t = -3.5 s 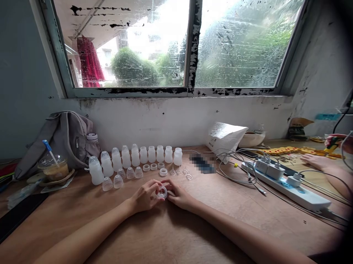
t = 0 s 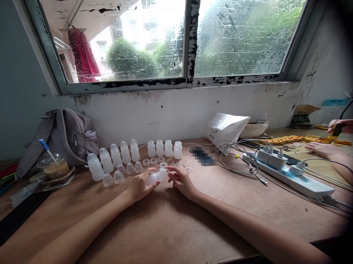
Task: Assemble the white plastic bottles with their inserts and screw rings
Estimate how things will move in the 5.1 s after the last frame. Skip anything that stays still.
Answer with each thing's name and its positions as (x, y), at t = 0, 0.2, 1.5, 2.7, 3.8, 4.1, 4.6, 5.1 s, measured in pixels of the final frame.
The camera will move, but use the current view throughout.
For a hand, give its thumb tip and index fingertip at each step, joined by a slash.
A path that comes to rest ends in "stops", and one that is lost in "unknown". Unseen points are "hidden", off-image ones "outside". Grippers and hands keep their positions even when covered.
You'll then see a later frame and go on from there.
white plastic bottle: (154, 178) (153, 178) (158, 185) (167, 176) (174, 176) (176, 177) (158, 150) (143, 149)
white screw ring: (163, 175) (162, 175) (165, 183) (165, 166) (163, 175) (165, 176) (151, 141) hidden
clear dome cap: (138, 167) (138, 167) (138, 167) (138, 167) (156, 173) (158, 175) (149, 139) hidden
clear silicone nipple insert: (166, 173) (166, 174) (169, 182) (164, 161) (157, 174) hidden hidden hidden
left hand: (158, 181)/(157, 169) (159, 181)/(157, 173) (163, 195)/(162, 178) (139, 168)/(142, 159) (157, 180)/(153, 172) (159, 181)/(154, 173) (156, 144)/(152, 135) (146, 142)/(145, 136)
right hand: (169, 174)/(165, 168) (169, 176)/(164, 170) (166, 191)/(164, 178) (166, 181)/(167, 171) (177, 177)/(174, 171) (182, 174)/(176, 173) (175, 168)/(176, 159) (175, 172)/(173, 164)

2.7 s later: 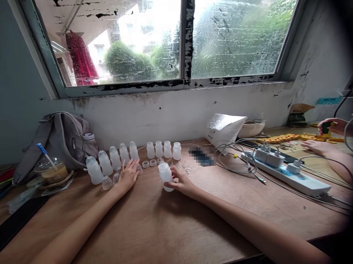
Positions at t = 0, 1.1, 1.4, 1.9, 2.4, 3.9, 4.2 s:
white plastic bottle: (166, 177) (173, 178) (175, 179) (157, 152) (142, 151) stops
white screw ring: (164, 168) (162, 176) (164, 177) (150, 143) hidden (141, 145) (141, 145)
white screw ring: (163, 167) (163, 167) (163, 167) (163, 167) (163, 167) (154, 176) (153, 176)
clear dome cap: (138, 169) (155, 175) (157, 176) (148, 141) hidden (140, 142) (140, 142)
clear silicone nipple insert: (163, 163) (156, 176) hidden hidden hidden hidden hidden
left hand: (138, 171)/(141, 161) (156, 182)/(152, 174) (158, 183)/(154, 175) (155, 146)/(150, 137) (145, 144)/(143, 138) (156, 178)/(154, 170) (154, 177)/(155, 171)
right hand: (166, 183)/(166, 173) (176, 178)/(173, 172) (181, 176)/(175, 174) (174, 170)/(175, 160) (174, 174)/(172, 165) (166, 179)/(160, 174) (163, 186)/(159, 186)

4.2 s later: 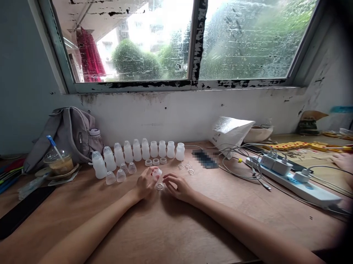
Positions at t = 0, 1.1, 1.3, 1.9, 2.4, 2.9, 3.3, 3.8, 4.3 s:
white plastic bottle: (154, 149) (154, 149) (154, 149) (154, 149) (154, 149) (157, 150) (158, 172) (158, 180) (157, 180)
white screw ring: (157, 174) (165, 180) (167, 179) (169, 181) (173, 174) (172, 172) (168, 171) (163, 175) (163, 176)
clear silicone nipple insert: (160, 186) (164, 182) (166, 182) (168, 182) (174, 174) (173, 172) (171, 171) (167, 173) (167, 174)
left hand: (157, 175)/(158, 169) (161, 174)/(162, 174) (163, 178)/(166, 178) (163, 187)/(167, 182) (156, 155)/(156, 146) (158, 149)/(158, 149) (160, 175)/(161, 171) (158, 184)/(158, 170) (160, 185)/(158, 172)
right hand: (166, 184)/(161, 184) (168, 180)/(169, 180) (169, 179)/(171, 178) (171, 179)/(172, 179) (176, 177)/(168, 169) (171, 172)/(168, 165) (172, 170)/(168, 164) (168, 174)/(166, 171) (169, 172)/(170, 174)

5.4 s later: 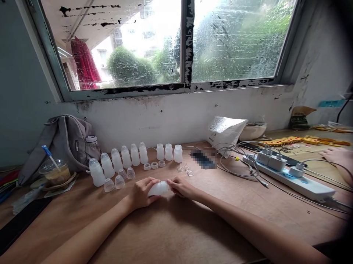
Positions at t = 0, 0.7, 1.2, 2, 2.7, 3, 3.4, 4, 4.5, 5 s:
white plastic bottle: (157, 190) (159, 193) (158, 192) (164, 184) (167, 177) (169, 175) (169, 182) (173, 194) (165, 179) (154, 148)
white screw ring: (164, 188) (167, 192) (166, 190) (163, 174) (157, 172) (158, 171) (157, 180) (162, 192) (155, 174) (152, 139)
clear dome cap: (131, 174) (131, 174) (131, 174) (131, 174) (137, 169) (142, 166) (150, 179) (155, 192) (148, 172) (151, 137)
clear silicone nipple insert: (169, 186) (171, 191) (171, 189) (163, 167) (152, 170) (152, 168) (151, 179) hidden hidden hidden
left hand: (160, 197)/(161, 182) (164, 202)/(163, 184) (161, 197)/(162, 184) (164, 194)/(168, 184) (140, 173)/(136, 167) (141, 168)/(139, 166) (153, 185)/(151, 176) (158, 204)/(158, 188) (151, 170)/(151, 168) (156, 140)/(153, 135)
right hand: (167, 179)/(174, 194) (165, 181)/(174, 196) (165, 182)/(166, 185) (163, 190)/(163, 182) (168, 182)/(167, 174) (170, 179)/(170, 172) (170, 188)/(168, 178) (177, 193)/(172, 189) (168, 180)/(167, 177) (169, 178)/(168, 171)

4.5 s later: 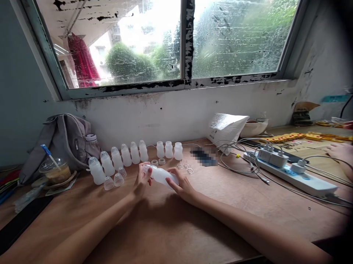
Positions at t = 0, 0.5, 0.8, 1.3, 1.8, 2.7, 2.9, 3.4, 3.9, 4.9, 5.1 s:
white plastic bottle: (165, 177) (154, 146) (151, 150) stops
white screw ring: (154, 172) (152, 137) (152, 139) (151, 142) stops
white screw ring: (147, 165) (147, 165) (147, 165) (147, 165) (147, 165) (164, 180) (164, 180) (166, 180) (170, 175) (163, 171) (149, 163)
clear dome cap: (148, 170) (150, 135) (150, 139) stops
clear silicone nipple insert: hidden hidden hidden hidden hidden (170, 176) (170, 177) (166, 178) (169, 176) (162, 172) (148, 164)
left hand: (151, 169)/(151, 166) (155, 138)/(153, 133) (153, 141)/(151, 138) (155, 143)/(152, 139) (151, 166)/(148, 160) (168, 184)/(166, 176) (169, 188)/(168, 175) (165, 174)/(165, 176) (167, 173)/(168, 171) (161, 167)/(161, 168) (145, 160)/(147, 166)
right hand: (168, 178)/(167, 175) (169, 176)/(168, 169) (168, 178)/(167, 171) (169, 179)/(167, 173) (187, 167)/(190, 163) (172, 178)/(169, 169) (173, 178)/(169, 169) (173, 181)/(168, 175) (172, 174)/(173, 174) (163, 170)/(162, 165) (155, 159)/(154, 150)

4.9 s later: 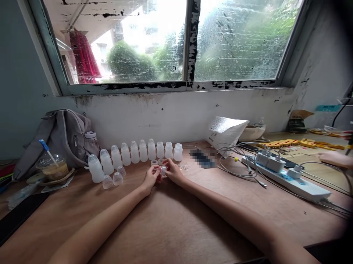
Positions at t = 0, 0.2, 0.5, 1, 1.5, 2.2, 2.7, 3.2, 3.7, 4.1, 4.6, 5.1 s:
white plastic bottle: (160, 150) (160, 150) (160, 149) (162, 153) (171, 169) (170, 171) (171, 171) (170, 173) (171, 170) (170, 171) (171, 171) (172, 175)
white screw ring: (163, 171) (149, 162) (145, 162) (148, 162) (151, 164) (158, 168) (158, 167) (157, 170) (158, 167) (158, 167) (159, 168) (161, 173)
clear silicone nipple insert: (163, 172) (148, 163) (145, 163) (147, 163) (149, 165) (154, 168) (154, 167) (153, 170) (154, 166) (154, 167) (155, 168) (156, 172)
left hand: (162, 167)/(162, 168) (146, 159)/(147, 166) (140, 158)/(144, 165) (144, 159)/(146, 165) (148, 161)/(149, 165) (154, 164)/(154, 166) (154, 166)/(155, 163) (154, 164)/(153, 170) (152, 162)/(153, 161) (156, 166)/(154, 161) (157, 166)/(158, 163) (163, 174)/(162, 168)
right hand: (163, 169)/(163, 165) (155, 158)/(154, 150) (158, 149)/(159, 143) (165, 149)/(166, 146) (168, 176)/(171, 163) (168, 175)/(168, 166) (168, 175)/(169, 166) (167, 177)/(166, 167) (167, 175)/(169, 166) (168, 176)/(169, 166) (168, 176)/(169, 166) (170, 172)/(170, 171)

